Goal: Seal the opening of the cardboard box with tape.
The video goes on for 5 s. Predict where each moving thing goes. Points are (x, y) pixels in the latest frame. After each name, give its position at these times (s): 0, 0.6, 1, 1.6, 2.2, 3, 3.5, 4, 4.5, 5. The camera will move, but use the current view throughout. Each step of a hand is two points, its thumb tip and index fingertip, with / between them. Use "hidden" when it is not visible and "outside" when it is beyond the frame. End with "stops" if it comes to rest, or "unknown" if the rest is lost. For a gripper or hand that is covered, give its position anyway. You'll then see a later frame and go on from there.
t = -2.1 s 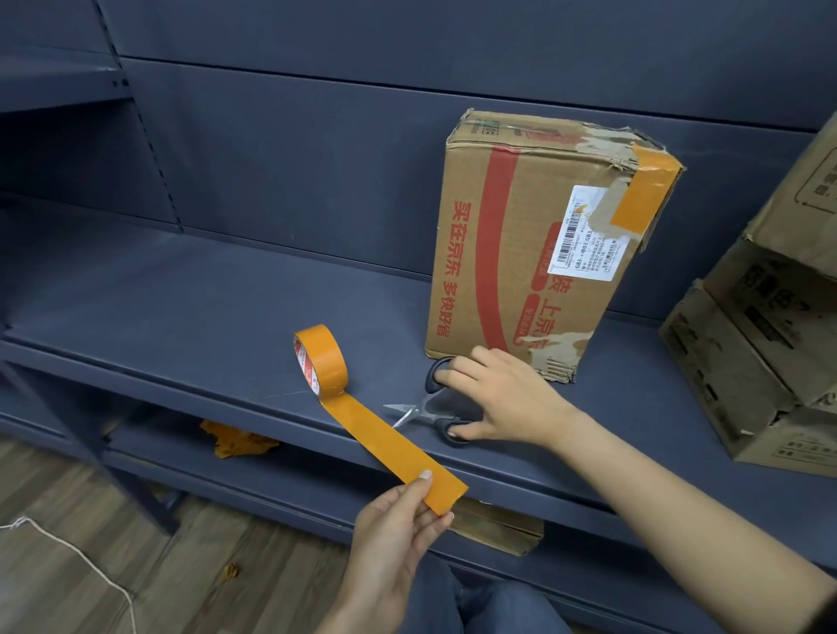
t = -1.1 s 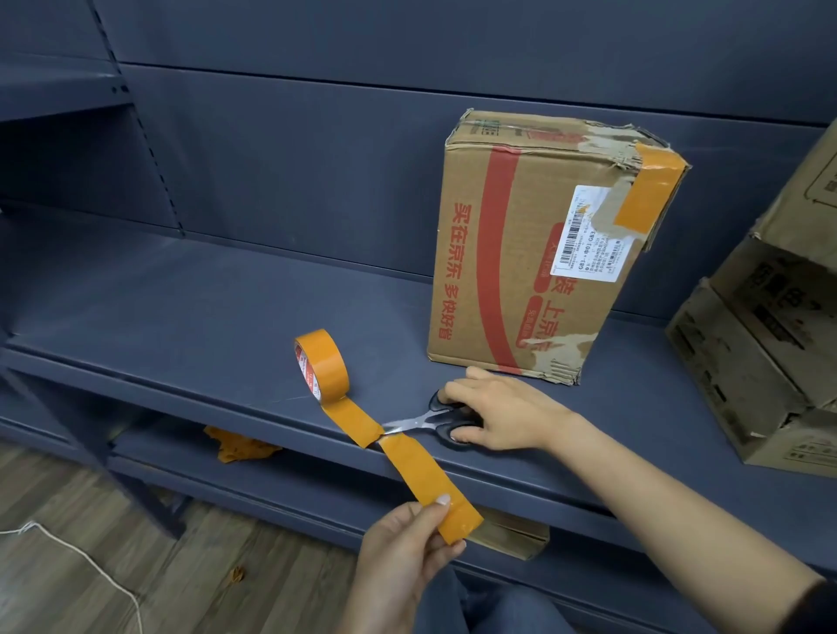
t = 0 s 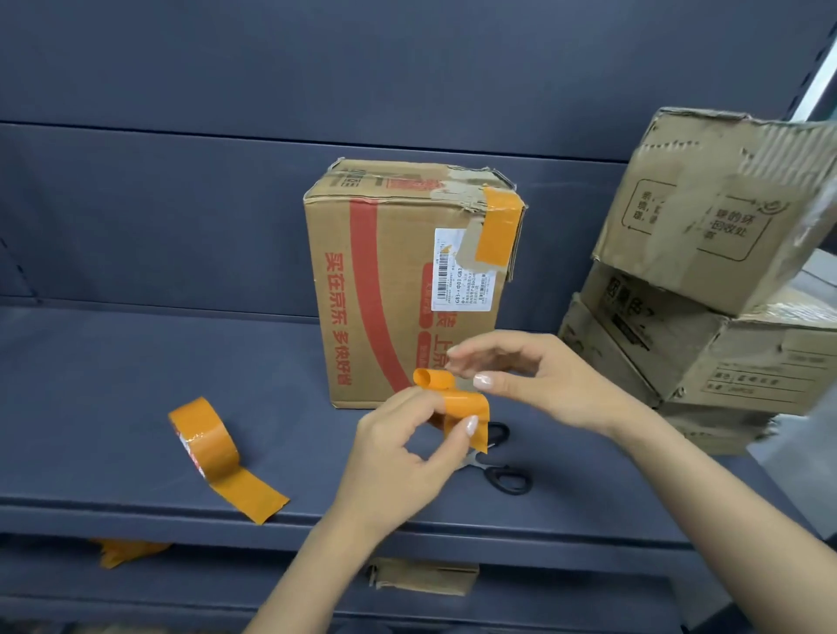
strip of orange tape: (458, 403) (456, 398) (441, 382) (477, 277) (481, 219) (479, 235) (477, 239) (470, 232) (463, 235) (464, 235)
left hand: (468, 412)/(474, 414) (468, 404)/(472, 412) (456, 400)/(443, 413) (472, 319)/(465, 323) (481, 229)/(485, 235) (478, 250)/(479, 259) (473, 256)/(468, 260) (472, 275)/(464, 292) (464, 217)/(459, 193) (469, 233)/(468, 184)
right hand: (468, 378)/(448, 357) (447, 360)/(430, 364) (454, 350)/(448, 343) (471, 199)/(480, 209) (471, 173)/(476, 176) (471, 189)/(466, 193) (475, 214)/(471, 195) (469, 259)/(467, 196) (474, 224)/(469, 189) (472, 228)/(472, 185)

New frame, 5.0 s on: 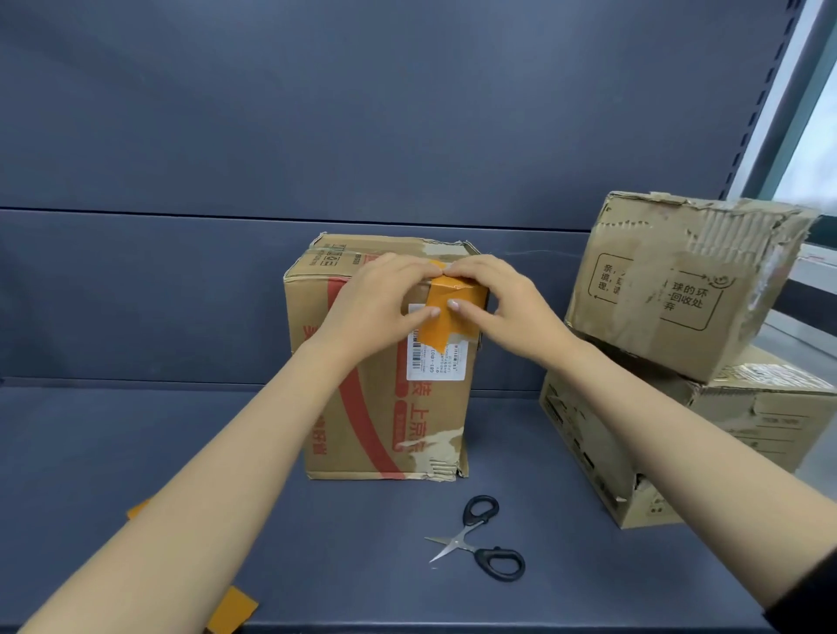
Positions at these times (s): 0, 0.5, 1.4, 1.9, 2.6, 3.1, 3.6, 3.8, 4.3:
cardboard box with red print: (386, 356) (386, 356) (386, 356) (386, 356) (371, 361) (348, 367) (344, 436) (345, 440) (341, 443)
strip of orange tape: (439, 309) (438, 309) (444, 311) (391, 323) stops
left hand: (444, 308)/(441, 261) (441, 292)/(438, 269) (446, 287)/(440, 288) (378, 291)/(337, 242) (324, 438)/(297, 426) (278, 442)/(230, 419) (222, 435)/(225, 419) (234, 416)/(241, 406) (196, 434)/(197, 418)
right hand: (447, 302)/(445, 262) (449, 288)/(445, 274) (463, 295)/(457, 274) (470, 335)/(497, 287) (451, 457)/(454, 434) (434, 508)/(445, 447) (426, 489)/(440, 427) (426, 471)/(434, 422) (420, 484)/(458, 429)

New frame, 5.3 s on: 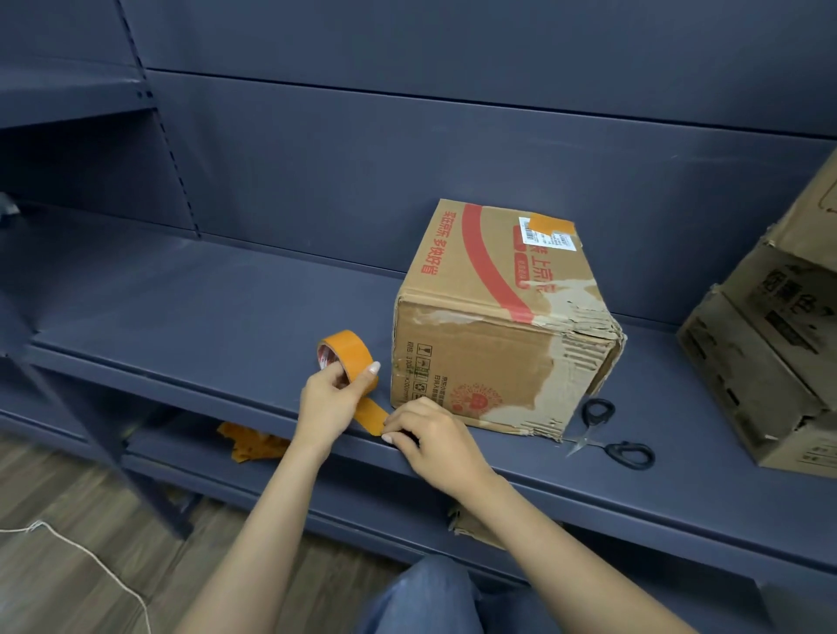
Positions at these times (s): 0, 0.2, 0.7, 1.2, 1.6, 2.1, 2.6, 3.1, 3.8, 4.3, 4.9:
black-handled scissors: (600, 441) (600, 441) (600, 441) (600, 441) (600, 441) (600, 441) (600, 441) (600, 441) (606, 435) (640, 470) (443, 434)
orange tape roll: (347, 362) (344, 361) (327, 363) (338, 351) (336, 358) (303, 356) stops
left hand: (376, 362)/(366, 391) (371, 362)/(372, 370) (348, 356)/(348, 366) (351, 378)/(350, 379) (340, 337)/(350, 340) (318, 396)/(309, 392) (400, 484)/(396, 497) (461, 498)/(470, 504) (460, 501)/(465, 507) (456, 505)/(460, 505) (446, 493)/(450, 495)
right hand: (388, 429)/(385, 430) (390, 428)/(392, 433) (424, 459)/(423, 468) (438, 453)/(440, 463) (422, 485)/(426, 494) (468, 482)/(468, 489) (458, 521)/(458, 518) (480, 540)/(475, 490) (618, 450)/(598, 410) (654, 506)/(646, 459) (456, 461)/(453, 404)

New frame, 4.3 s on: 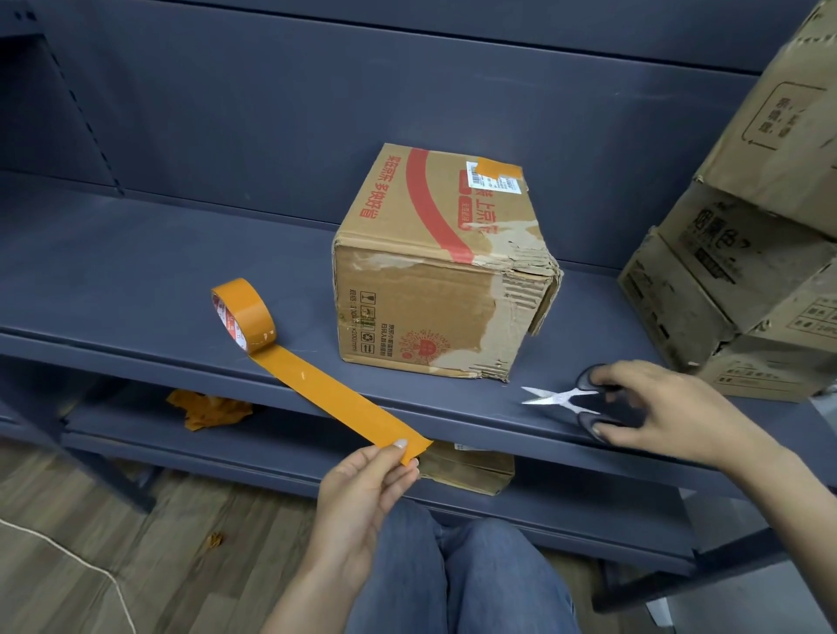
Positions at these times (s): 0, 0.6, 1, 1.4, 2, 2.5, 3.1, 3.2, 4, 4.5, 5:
black-handled scissors: (577, 399) (393, 380) (372, 375) (373, 381) (408, 394) (550, 398) (582, 372) (581, 373) (595, 368) (611, 363) (611, 363)
strip of orange tape: hidden hidden hidden hidden (398, 438) (455, 438) (502, 386) (510, 390) (561, 401) (554, 359) (553, 292)
left hand: (404, 443)/(409, 443) (393, 432)/(397, 434) (394, 433)/(399, 438) (393, 440)/(397, 441) (420, 459)/(427, 466) (452, 444)/(445, 452) (502, 396)/(502, 400) (527, 409)/(510, 400) (580, 420)/(568, 414) (535, 413)/(532, 407) (539, 339)/(538, 344)
right hand: (588, 429)/(582, 387) (406, 405)/(402, 350) (394, 399)/(386, 351) (402, 404)/(402, 375) (416, 417)/(413, 364) (560, 421)/(556, 372) (583, 388)/(591, 362) (583, 391)/(590, 360) (559, 368)/(530, 379) (579, 286)/(566, 312) (563, 230)/(563, 234)

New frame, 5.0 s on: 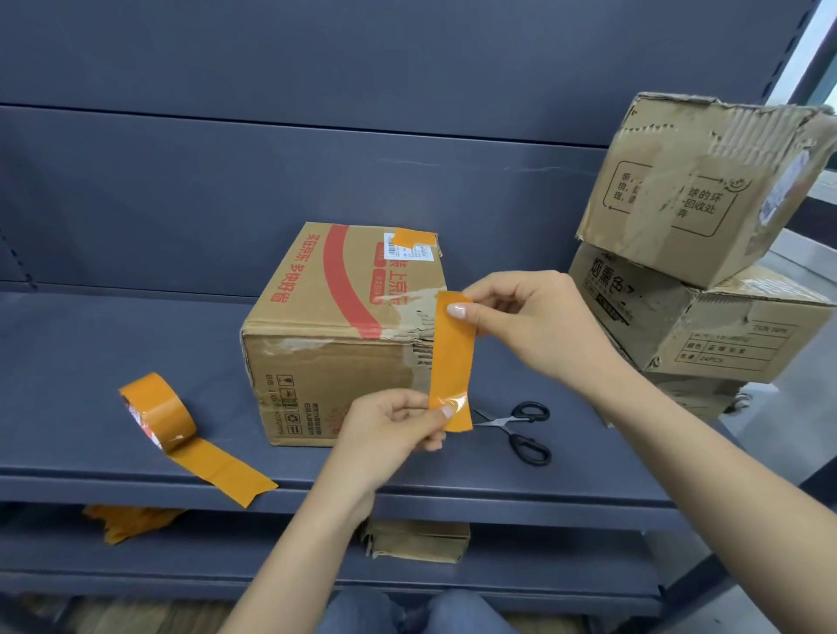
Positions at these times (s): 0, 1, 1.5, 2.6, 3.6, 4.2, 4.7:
strip of orange tape: (452, 362) (446, 342) (444, 351) (442, 365) (440, 357) stops
left hand: (449, 407)/(449, 412) (444, 379)/(437, 379) (448, 376)/(442, 375) (439, 395)/(436, 394) (431, 393)/(425, 406) (428, 368)/(436, 318) (434, 387)/(429, 328)
right hand: (449, 306)/(449, 310) (441, 280)/(440, 285) (434, 303)/(432, 294) (463, 342)/(438, 318) (433, 392)/(435, 317) (427, 394)/(436, 314) (435, 380)/(434, 315)

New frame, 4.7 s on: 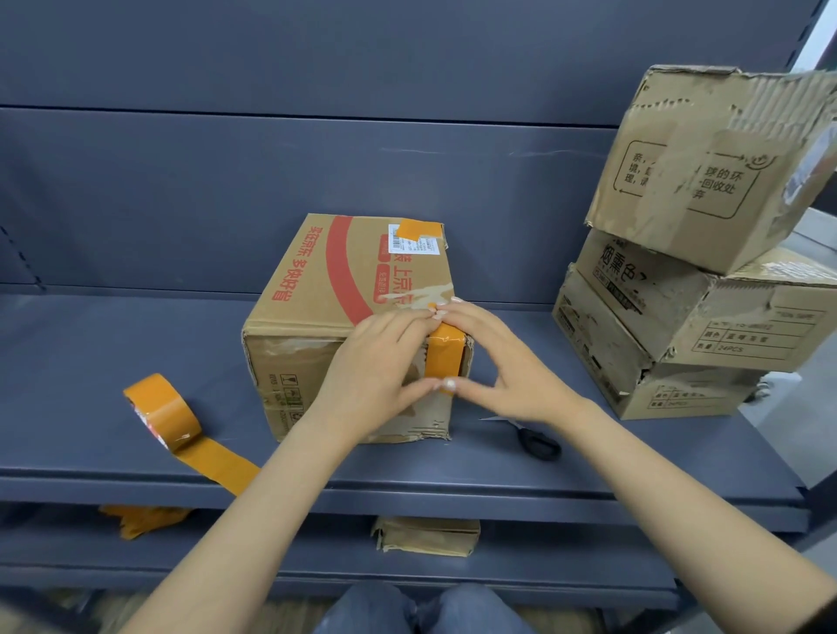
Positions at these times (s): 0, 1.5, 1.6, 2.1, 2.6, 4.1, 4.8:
orange tape roll: (162, 412) (162, 412) (162, 412) (162, 412) (148, 414) (200, 407) (203, 421)
left hand: (438, 383)/(431, 322) (436, 339)/(435, 335) (431, 336)/(432, 318) (213, 408)/(208, 390) (185, 419)/(147, 421) (233, 402)/(223, 410) (245, 449)/(228, 455)
right hand: (439, 375)/(437, 308) (456, 350)/(451, 311) (450, 352)/(450, 308) (325, 473)/(317, 433) (257, 501)/(247, 472) (373, 480)/(368, 475) (400, 516)/(397, 508)

